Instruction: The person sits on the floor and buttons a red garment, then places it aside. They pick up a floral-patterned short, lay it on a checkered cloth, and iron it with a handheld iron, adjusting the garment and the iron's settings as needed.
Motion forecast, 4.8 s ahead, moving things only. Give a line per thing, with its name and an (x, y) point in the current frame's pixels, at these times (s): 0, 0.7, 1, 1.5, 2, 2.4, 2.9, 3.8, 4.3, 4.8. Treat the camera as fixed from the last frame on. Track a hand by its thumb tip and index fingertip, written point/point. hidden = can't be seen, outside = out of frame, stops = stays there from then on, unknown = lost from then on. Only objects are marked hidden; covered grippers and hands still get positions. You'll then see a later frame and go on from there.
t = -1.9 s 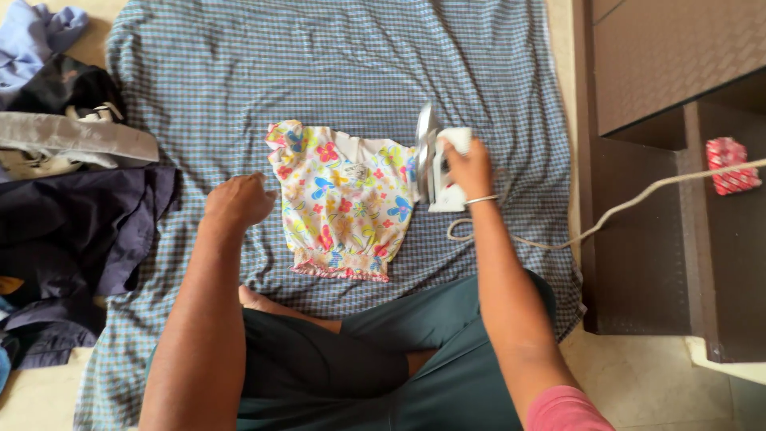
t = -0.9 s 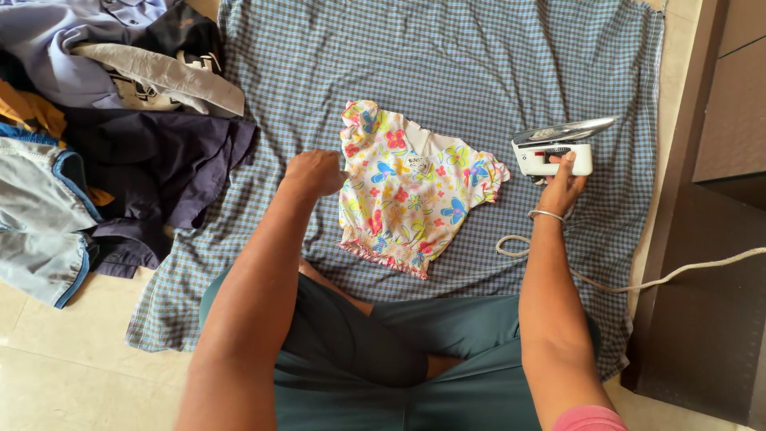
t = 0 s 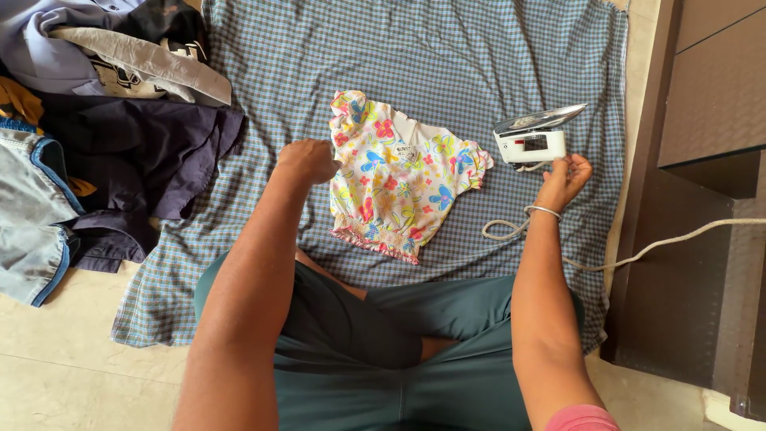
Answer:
white clothes iron: (533, 138) (534, 138) (535, 137) (536, 138) (500, 165) (447, 191) (423, 196) (398, 191) stops
left hand: (341, 166)/(327, 155) (341, 169)/(327, 153) (342, 168)/(325, 154) (341, 168)/(327, 150) (387, 156)/(377, 141) (415, 176)/(425, 139) (414, 173)/(421, 163) (389, 170)/(399, 155) (391, 171)/(406, 153) (391, 169)/(410, 149)
right hand: (560, 158)/(572, 156) (533, 140)/(544, 137) (532, 139)/(543, 134) (550, 136)/(552, 138) (507, 147)/(508, 152) (443, 183)/(448, 161) (427, 187)/(429, 180) (430, 198)/(425, 182) (431, 203)/(429, 183) (432, 203)/(431, 181)

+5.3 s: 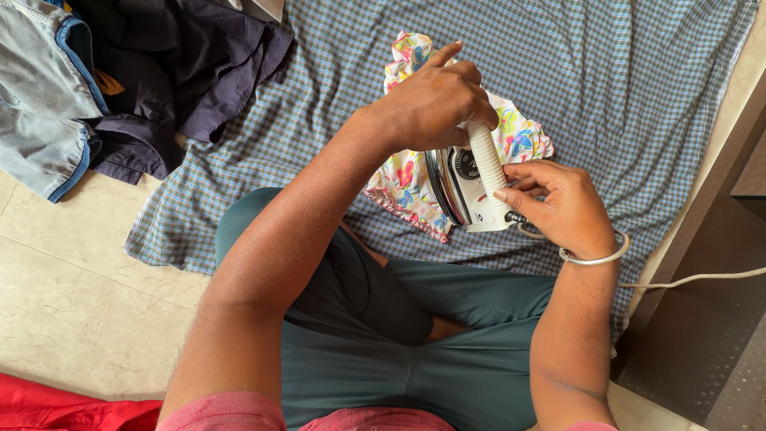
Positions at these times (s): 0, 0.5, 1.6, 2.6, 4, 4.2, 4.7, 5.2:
left hand: (462, 144)/(491, 128) (464, 149)/(492, 133) (465, 148)/(491, 143) stops
right hand: (499, 194)/(503, 170) (486, 194)/(497, 163) (461, 182)/(485, 163) (469, 185)/(486, 154) (458, 181)/(480, 158) (462, 182)/(482, 150) (456, 177)/(479, 152) (460, 185)/(482, 154)

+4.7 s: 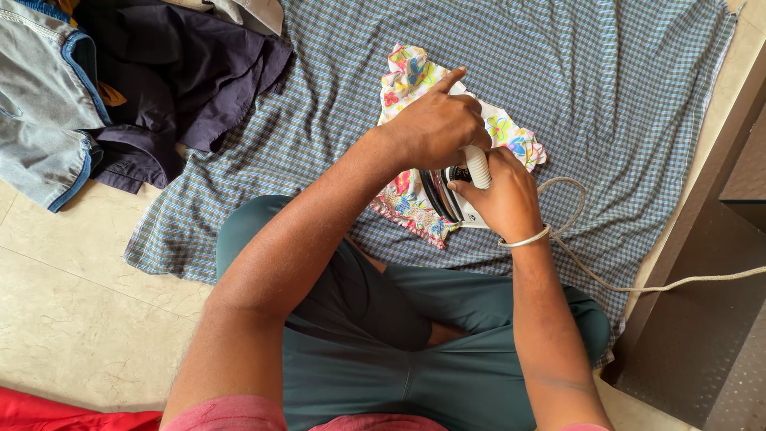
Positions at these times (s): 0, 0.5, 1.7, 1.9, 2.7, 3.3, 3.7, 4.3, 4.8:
white clothes iron: (460, 176) (460, 176) (463, 177) (470, 178) (474, 177) (498, 167) (448, 179) (430, 173) (406, 169)
left hand: (463, 157)/(484, 152) (461, 157)/(483, 151) (462, 160)/(485, 142) (468, 160)/(496, 146) (474, 159)/(496, 148) (462, 102)/(481, 49) (404, 86)/(390, 60) (396, 70)/(376, 48) (392, 67)/(371, 49)
right hand: (452, 186)/(474, 162) (456, 194)/(477, 163) (480, 189)/(489, 169) (476, 188)/(490, 169) (464, 186)/(492, 176) (500, 162)/(517, 153) (441, 170)/(463, 163) (418, 167)/(443, 158) (399, 170)/(422, 159)

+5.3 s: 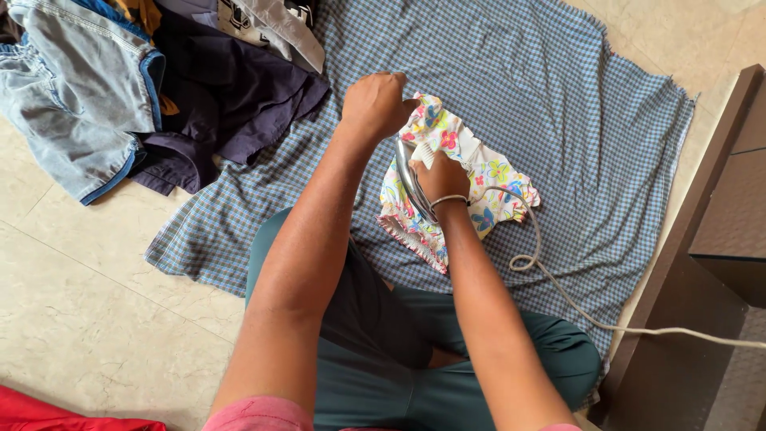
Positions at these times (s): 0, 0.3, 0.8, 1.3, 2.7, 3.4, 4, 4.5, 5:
white clothes iron: (419, 175) (417, 184) (473, 223) (522, 208) (506, 221) (523, 216) (536, 195) (622, 210) (630, 198)
left hand: (414, 105)/(399, 91) (415, 103)/(398, 89) (410, 105)/(395, 91) (421, 132)/(411, 110) (423, 143)/(414, 122) (425, 214)/(433, 189) (419, 222)/(434, 191) (417, 225)/(427, 191) (418, 227)/(426, 192)
right hand: (413, 163)/(434, 165) (410, 176)/(431, 174) (461, 213)/(483, 210) (508, 189)/(527, 197) (485, 215)/(492, 208) (498, 202)/(515, 207) (509, 177)/(526, 183) (613, 196)/(619, 208) (622, 207)/(626, 207)

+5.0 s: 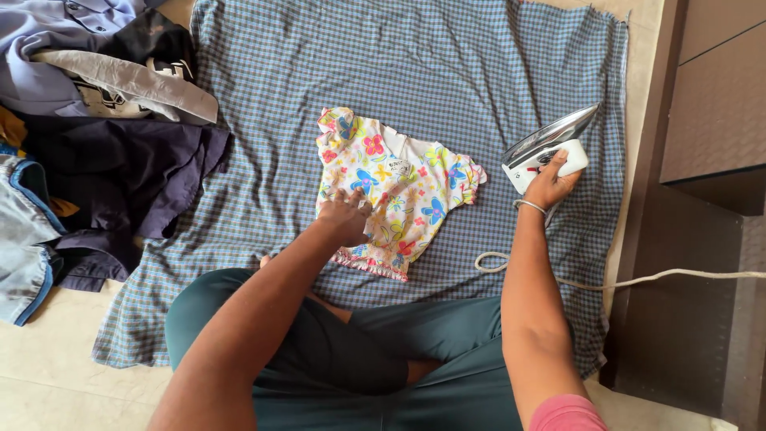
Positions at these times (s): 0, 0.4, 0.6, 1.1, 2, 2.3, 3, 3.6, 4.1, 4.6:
white clothes iron: (546, 153) (543, 173) (547, 181) (539, 184) stops
left hand: (370, 243)/(368, 204) (373, 239)/(374, 202) (373, 237)/(371, 200) (396, 263)/(379, 235) (419, 317)/(395, 303) (483, 372)/(445, 348) (440, 415)/(411, 393) outside unknown
right hand: (564, 153)/(571, 150) (547, 173)/(550, 172) (549, 183)/(568, 182) (558, 220)/(602, 229) (415, 273)/(416, 267) (423, 228)/(432, 223) (434, 313)/(439, 281) (414, 333)/(415, 303) (418, 322)/(419, 291) (424, 312)/(425, 284)

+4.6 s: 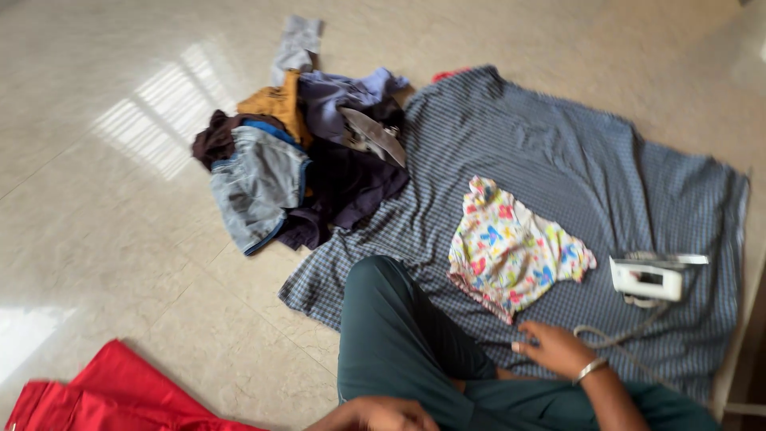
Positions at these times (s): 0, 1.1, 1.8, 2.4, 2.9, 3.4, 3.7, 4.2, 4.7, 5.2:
small floral garment: (511, 253) (508, 249) (553, 272) (498, 235) (490, 228) (496, 241) stops
left hand: (432, 428)/outside (463, 273)/(465, 265) (533, 191)/(528, 185) (464, 248)/(453, 223) (433, 229)/(427, 225) (494, 257)/(493, 232) (485, 247)/(484, 225) (479, 242)/(473, 216) (487, 287)/(486, 260) (490, 297)/(484, 274)
right hand: (514, 347)/(519, 329) (500, 309)/(500, 300) (633, 238)/(635, 231) (536, 283)/(545, 272) (541, 295)/(540, 289) (512, 264)/(520, 246) (488, 256)/(505, 234) (514, 256)/(538, 245) (572, 286)/(588, 288) (654, 280)/(666, 290)

